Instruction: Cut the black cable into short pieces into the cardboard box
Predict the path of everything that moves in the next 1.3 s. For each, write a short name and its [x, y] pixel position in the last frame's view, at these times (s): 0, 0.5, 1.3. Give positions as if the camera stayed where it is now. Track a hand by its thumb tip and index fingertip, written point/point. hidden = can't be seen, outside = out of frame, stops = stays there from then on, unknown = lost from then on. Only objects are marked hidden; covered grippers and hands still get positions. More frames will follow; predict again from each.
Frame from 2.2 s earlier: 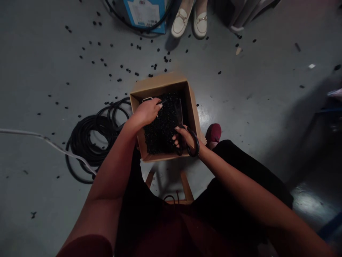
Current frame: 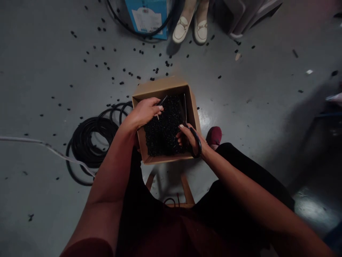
black-handled scissors: [186, 126] [180, 127] [179, 132]
left hand: [161, 108]/[165, 108] [165, 112]/[169, 111] [166, 124]/[168, 126]
right hand: [179, 126]/[179, 129] [172, 134]/[174, 130] [173, 136]/[177, 139]

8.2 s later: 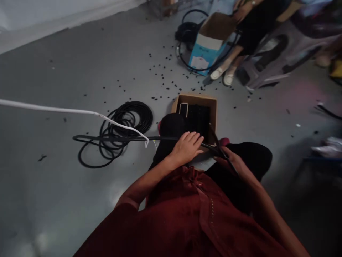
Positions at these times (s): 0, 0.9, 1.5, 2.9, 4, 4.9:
black-handled scissors: hidden [204, 136] [200, 140] [225, 142] [212, 155] [210, 157]
long coiled black cable: [116, 128] [149, 112] [154, 105] [145, 120] [137, 123] [142, 119]
left hand: [200, 150]/[201, 139] [179, 130]/[177, 128] [181, 127]/[178, 123] [193, 152]/[195, 147] [198, 141]/[199, 136] [202, 150]/[203, 145]

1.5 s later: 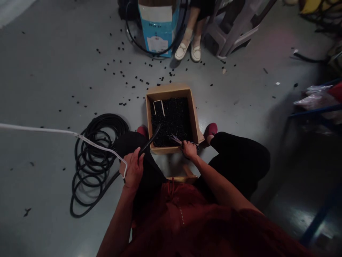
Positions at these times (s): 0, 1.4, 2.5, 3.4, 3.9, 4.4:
black-handled scissors: [180, 143] [198, 152] [189, 171] [188, 173] [185, 171] [182, 169]
long coiled black cable: [92, 146] [85, 173] [74, 182] [84, 170] [87, 166] [87, 168]
left hand: [142, 155]/[139, 148] [165, 178]/[167, 170] [167, 164]/[168, 154] [176, 169]/[178, 160] [174, 166]/[172, 163] [172, 165]/[168, 163]
right hand: [181, 148]/[184, 144] [189, 154]/[193, 148] [185, 182]/[185, 173] [184, 176]/[185, 175] unknown

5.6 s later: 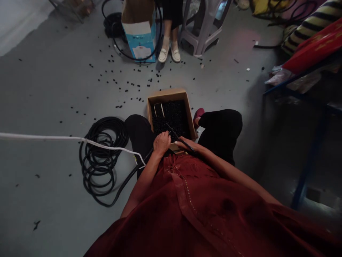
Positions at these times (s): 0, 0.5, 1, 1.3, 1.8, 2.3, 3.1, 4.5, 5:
black-handled scissors: [178, 138] [179, 139] [180, 138] [181, 130] [183, 127] [185, 139] [183, 139] hidden [180, 138]
right hand: [175, 143]/[178, 144] [176, 143]/[179, 144] [177, 140]/[181, 141] [174, 133]/[178, 133] [177, 131]/[179, 128] [181, 143]/[183, 144] [181, 142]/[183, 145] unknown

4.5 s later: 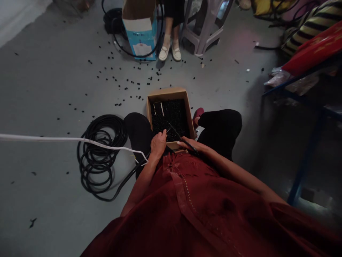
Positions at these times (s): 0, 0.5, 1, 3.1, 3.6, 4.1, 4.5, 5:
left hand: [166, 136]/[165, 130] [167, 137]/[167, 132] [168, 139]/[167, 136] [168, 137]/[167, 137] [167, 139]/[165, 140] [168, 139]/[166, 140] [174, 143]/[173, 132] [171, 145]/[174, 135]

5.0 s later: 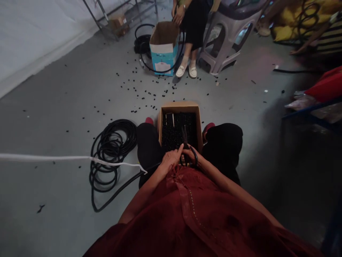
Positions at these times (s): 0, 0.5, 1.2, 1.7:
black-handled scissors: [186, 144] [194, 131] [193, 131] [199, 130]
long coiled black cable: [108, 146] [105, 148] [91, 153] [104, 148]
left hand: [178, 156]/[182, 146] [146, 147]/[146, 139] [101, 101]/[83, 95] [147, 151]/[148, 146]
right hand: [179, 151]/[181, 148] [185, 136]/[190, 132] [186, 137]/[189, 133] [191, 134]/[196, 132]

